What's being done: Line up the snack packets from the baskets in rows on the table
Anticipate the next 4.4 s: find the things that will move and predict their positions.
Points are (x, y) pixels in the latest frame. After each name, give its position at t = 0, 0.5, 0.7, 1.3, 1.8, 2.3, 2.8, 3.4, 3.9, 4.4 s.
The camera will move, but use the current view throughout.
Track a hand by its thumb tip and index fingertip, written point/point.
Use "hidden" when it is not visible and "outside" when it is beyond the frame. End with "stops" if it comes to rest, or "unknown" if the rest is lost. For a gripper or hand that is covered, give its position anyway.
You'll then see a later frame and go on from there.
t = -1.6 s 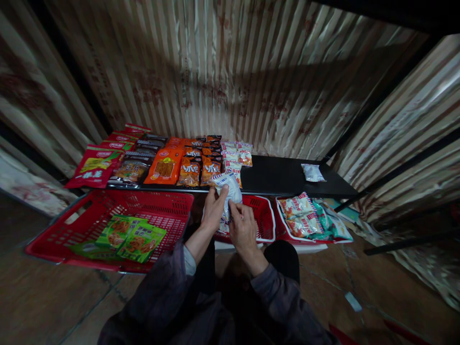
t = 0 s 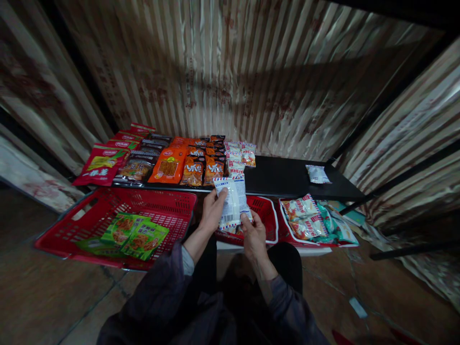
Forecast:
white snack packet with striped edges: (233, 201) (233, 200) (235, 198) (238, 206) (239, 209) (229, 199) (232, 200) (230, 199) (229, 196) (234, 192)
left hand: (228, 189)/(229, 191) (225, 189)/(228, 192) (231, 196)/(231, 194) (234, 208)/(234, 204) (236, 215)/(236, 208) (229, 206)/(226, 203) (232, 208)/(228, 203) (232, 208)/(226, 201) (232, 208)/(227, 199) (228, 206)/(232, 202)
right hand: (243, 214)/(245, 210) (243, 213)/(246, 210) (243, 211)/(246, 209) (252, 197)/(247, 198) (254, 187)/(250, 196) (240, 204)/(237, 203) (240, 204)/(238, 203) (244, 208)/(244, 201) (241, 209)/(239, 200) (236, 209)/(237, 200)

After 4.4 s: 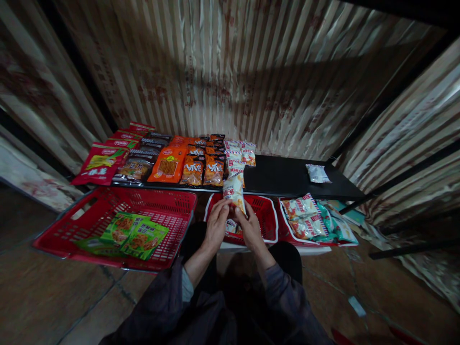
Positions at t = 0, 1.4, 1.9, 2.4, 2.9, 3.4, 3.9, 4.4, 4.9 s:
white snack packet with striped edges: (234, 192) (260, 189) (261, 170) (257, 162) (250, 162) stops
left hand: (228, 206)/(232, 201) (250, 201)/(248, 195) (253, 183)/(252, 174) (255, 172)/(249, 164) (253, 172)/(245, 164) (252, 171)/(245, 164) (252, 169)/(246, 166) (255, 174)/(253, 169) (240, 180)/(238, 169)
right hand: (237, 208)/(237, 199) (264, 199)/(263, 197) (264, 178)/(264, 177) (261, 170)/(259, 169) (256, 170)/(255, 167) (254, 170)/(252, 168) (253, 170)/(253, 164) (259, 165)/(257, 163) (246, 165)/(244, 165)

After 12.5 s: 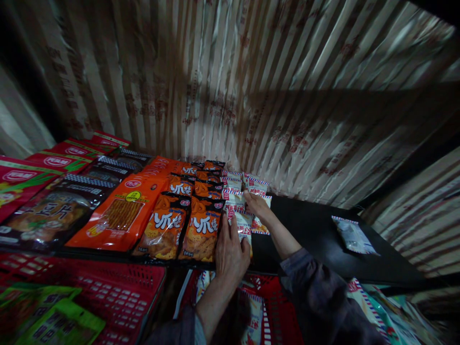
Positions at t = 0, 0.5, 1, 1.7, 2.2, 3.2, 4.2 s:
right hand: (243, 190)/(240, 199) (241, 189)/(239, 204) (241, 192)/(238, 199) (237, 180)/(236, 182) (237, 180)/(233, 187) (243, 180)/(240, 176) (249, 223)/(247, 212)

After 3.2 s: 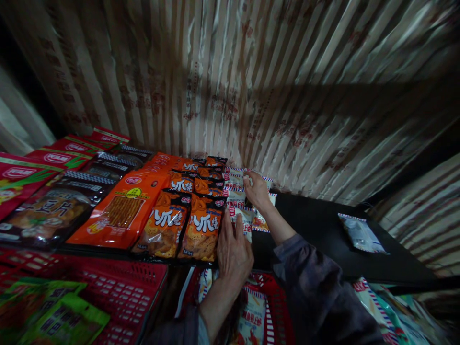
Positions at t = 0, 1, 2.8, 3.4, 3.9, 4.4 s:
left hand: (240, 237)/(239, 215) (242, 231)/(239, 214) (264, 191)/(255, 184) (256, 193)/(248, 189) (254, 186)/(248, 186) (257, 187)/(251, 186)
right hand: (245, 176)/(242, 172) (251, 220)/(250, 209) (278, 194)/(273, 191) (268, 188)/(264, 188) (265, 185)/(261, 184) (265, 184)/(260, 185)

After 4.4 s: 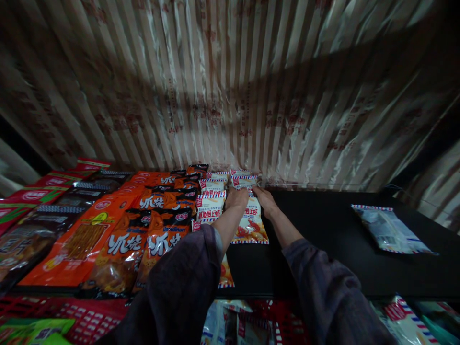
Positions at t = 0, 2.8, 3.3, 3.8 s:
right hand: (252, 186)/(249, 187) (256, 193)/(248, 200) unknown

